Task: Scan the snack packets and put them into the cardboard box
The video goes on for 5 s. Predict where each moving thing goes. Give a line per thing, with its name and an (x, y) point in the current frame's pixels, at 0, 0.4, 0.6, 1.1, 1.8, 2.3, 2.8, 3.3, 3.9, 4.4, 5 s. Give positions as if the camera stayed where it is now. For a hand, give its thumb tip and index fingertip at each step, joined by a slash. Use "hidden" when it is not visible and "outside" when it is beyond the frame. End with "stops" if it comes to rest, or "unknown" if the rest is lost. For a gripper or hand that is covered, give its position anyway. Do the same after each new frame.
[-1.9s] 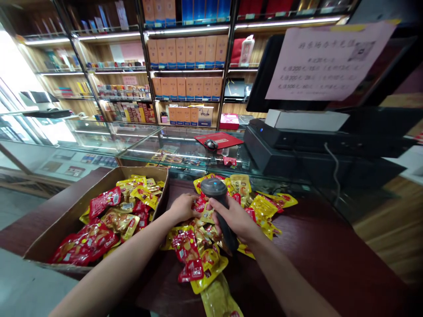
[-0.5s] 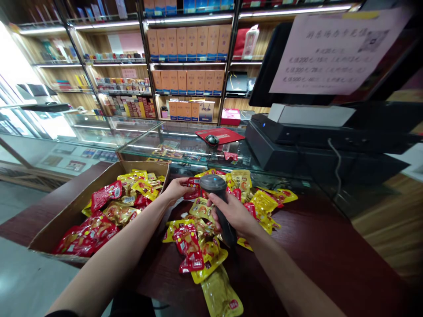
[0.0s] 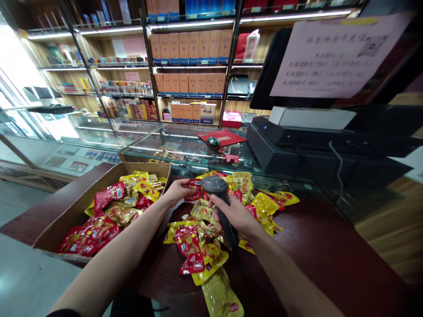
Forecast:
gray handheld barcode scanner: (220, 201) (219, 206) (216, 208) (223, 203) (231, 196) (229, 196) (225, 200) (221, 201) (224, 201) (214, 210) (219, 206)
small red snack packet: (194, 189) (155, 166) (114, 156) hidden hidden hidden hidden hidden hidden hidden hidden
flat gold snack packet: (202, 210) (202, 210) (202, 210) (202, 210) (213, 212) (199, 191) (197, 187) (197, 189) (192, 181) (112, 156) hidden
left hand: (201, 191)/(199, 184) (162, 168)/(160, 159) (129, 161)/(129, 151) (180, 184)/(180, 174) (213, 225)/(219, 205) (201, 190)/(201, 189) (201, 189)/(198, 183) (202, 192)/(200, 184) (196, 182)/(192, 175) (119, 165)/(115, 158) (168, 176)/(166, 171)
right hand: (210, 194)/(212, 205) (207, 199)/(209, 207) (203, 202)/(206, 209) (211, 196)/(213, 204) (221, 188)/(221, 197) (219, 189)/(220, 198) (214, 194)/(216, 202) (212, 196)/(213, 205) (213, 195)/(215, 203) (202, 205)/(205, 212) (209, 200)/(212, 207)

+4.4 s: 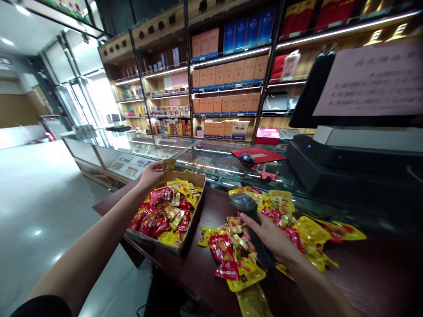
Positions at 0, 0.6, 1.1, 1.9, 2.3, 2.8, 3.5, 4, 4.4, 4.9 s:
gray handheld barcode scanner: (251, 221) (256, 218) (274, 210) (265, 212) (263, 213) (254, 220) stops
crinkled gold snack packet: hidden hidden (243, 218) (233, 219) (224, 199) (225, 193) (225, 195) (222, 186) (175, 165) hidden
left hand: (172, 172)/(168, 166) (208, 185)/(205, 181) (250, 223)/(248, 216) (227, 224)/(227, 217) (228, 196)/(224, 198) (231, 193)/(226, 191) (231, 195)/(225, 191) (227, 187)/(222, 183) (181, 169)/(174, 166) (190, 169)/(185, 167)
right hand: (240, 213)/(241, 222) (246, 210)/(248, 218) (263, 201)/(261, 211) (255, 204)/(255, 213) (252, 205)/(254, 215) (244, 213)/(248, 221) (243, 214)/(247, 222) (244, 212)/(247, 222) (239, 216)/(241, 225) (241, 215)/(244, 225)

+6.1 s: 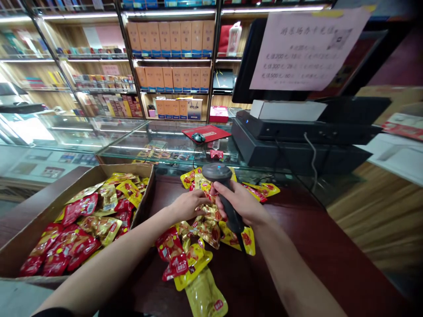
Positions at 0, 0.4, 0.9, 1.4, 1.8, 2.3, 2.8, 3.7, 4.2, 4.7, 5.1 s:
gray handheld barcode scanner: (223, 189) (221, 190) (211, 196) (204, 200) (204, 200) (204, 201) (195, 211) (213, 200) (233, 183) (213, 196) (207, 193)
crinkled gold snack packet: (210, 211) (210, 212) (182, 181) (184, 183) (184, 184) (184, 181) (114, 160) hidden hidden hidden hidden
small red snack packet: hidden hidden hidden hidden hidden hidden hidden hidden (217, 212) (181, 194) (174, 180)
left hand: (208, 215)/(213, 207) (207, 221)/(213, 207) (185, 185)/(184, 181) (189, 189)/(187, 183) (189, 191)/(187, 185) (188, 184)/(185, 180) (108, 173)/(104, 165) (184, 199)/(188, 194) (216, 225)/(226, 203) (184, 201)/(187, 192) (177, 183)/(178, 183)
right hand: (213, 182)/(214, 192) (210, 184)/(211, 194) (200, 190)/(204, 199) (194, 196)/(197, 204) (194, 196)/(197, 204) (193, 197)/(197, 204) (183, 207)/(189, 214) (201, 194)/(205, 201) (223, 177)/(225, 185) (200, 192)/(207, 197) (193, 188)/(197, 196)

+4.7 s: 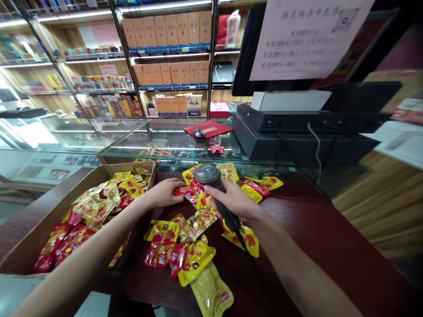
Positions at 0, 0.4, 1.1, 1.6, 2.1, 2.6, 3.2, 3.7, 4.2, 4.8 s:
gray handheld barcode scanner: (215, 190) (208, 188) (199, 199) (197, 200) (196, 201) (194, 202) (197, 204) (192, 220) (220, 261) outside
small red snack packet: (183, 190) (175, 176) (175, 180) (170, 172) (171, 173) (171, 174) (140, 157) hidden hidden hidden
small red snack packet: (157, 254) (157, 254) (157, 254) (157, 254) (157, 254) (157, 254) (157, 254) (157, 254) (164, 251) (160, 235)
left hand: (186, 197)/(189, 188) (178, 179)/(179, 179) (178, 189)/(178, 185) (173, 176)/(172, 175) (175, 178)/(172, 177) (175, 179)/(174, 178) (144, 163)/(142, 161) (101, 221)/(105, 201) (158, 260)/(172, 244) (154, 260)/(160, 240)
right hand: (202, 187)/(208, 191) (194, 183)/(198, 191) (188, 196)/(194, 199) (185, 199)/(190, 200) (185, 199)/(189, 201) (183, 201)/(187, 204) (183, 203)/(189, 204) (175, 219)/(187, 219) (205, 258)/(211, 261) outside

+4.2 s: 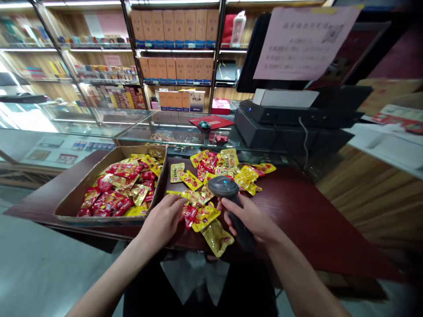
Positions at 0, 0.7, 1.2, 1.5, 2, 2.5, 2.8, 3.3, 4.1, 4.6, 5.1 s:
gray handheld barcode scanner: (230, 203) (244, 256) (152, 295) outside outside outside outside hidden outside (189, 201) (220, 207)
small red snack packet: (180, 211) (177, 200) (133, 284) (90, 308) outside outside outside outside outside hidden hidden
left hand: (180, 209)/(189, 201) (178, 209)/(180, 199) (128, 280)/(132, 273) (77, 313)/(87, 300) outside outside outside unknown
right hand: (220, 199)/(222, 207) (235, 262)/(230, 261) unknown

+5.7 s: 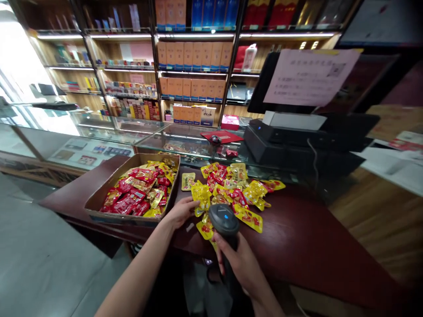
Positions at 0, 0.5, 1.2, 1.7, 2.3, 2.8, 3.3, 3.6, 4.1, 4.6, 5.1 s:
gray handheld barcode scanner: (225, 233) (220, 236) (217, 235) (218, 234) (211, 218) (230, 215) (262, 229) (263, 231) (243, 233) (213, 229) (213, 229)
yellow snack packet: (201, 195) (209, 192) (208, 192) (208, 193) (146, 168) (119, 209) stops
small gold snack packet: hidden hidden hidden hidden hidden (206, 204) (222, 202) (222, 198) (209, 190) (204, 197) (205, 197)
left hand: (204, 201)/(205, 200) (211, 197)/(209, 193) (210, 197)/(209, 193) (212, 196)/(210, 192) (150, 175)/(146, 169) (179, 178)/(176, 173) (221, 205)/(220, 197) (221, 203)/(221, 198) (213, 194)/(209, 190) (208, 207)/(206, 200) (209, 208)/(208, 199)
right hand: (215, 231)/(217, 237) (209, 235)/(212, 235) (207, 233)/(209, 236) (208, 233)/(209, 235) (199, 219)/(205, 226) (219, 214)/(222, 220) (251, 224)/(252, 232) (253, 227)/(252, 234) (232, 231)/(233, 233) (201, 228)/(204, 229) (202, 227)/(205, 232)

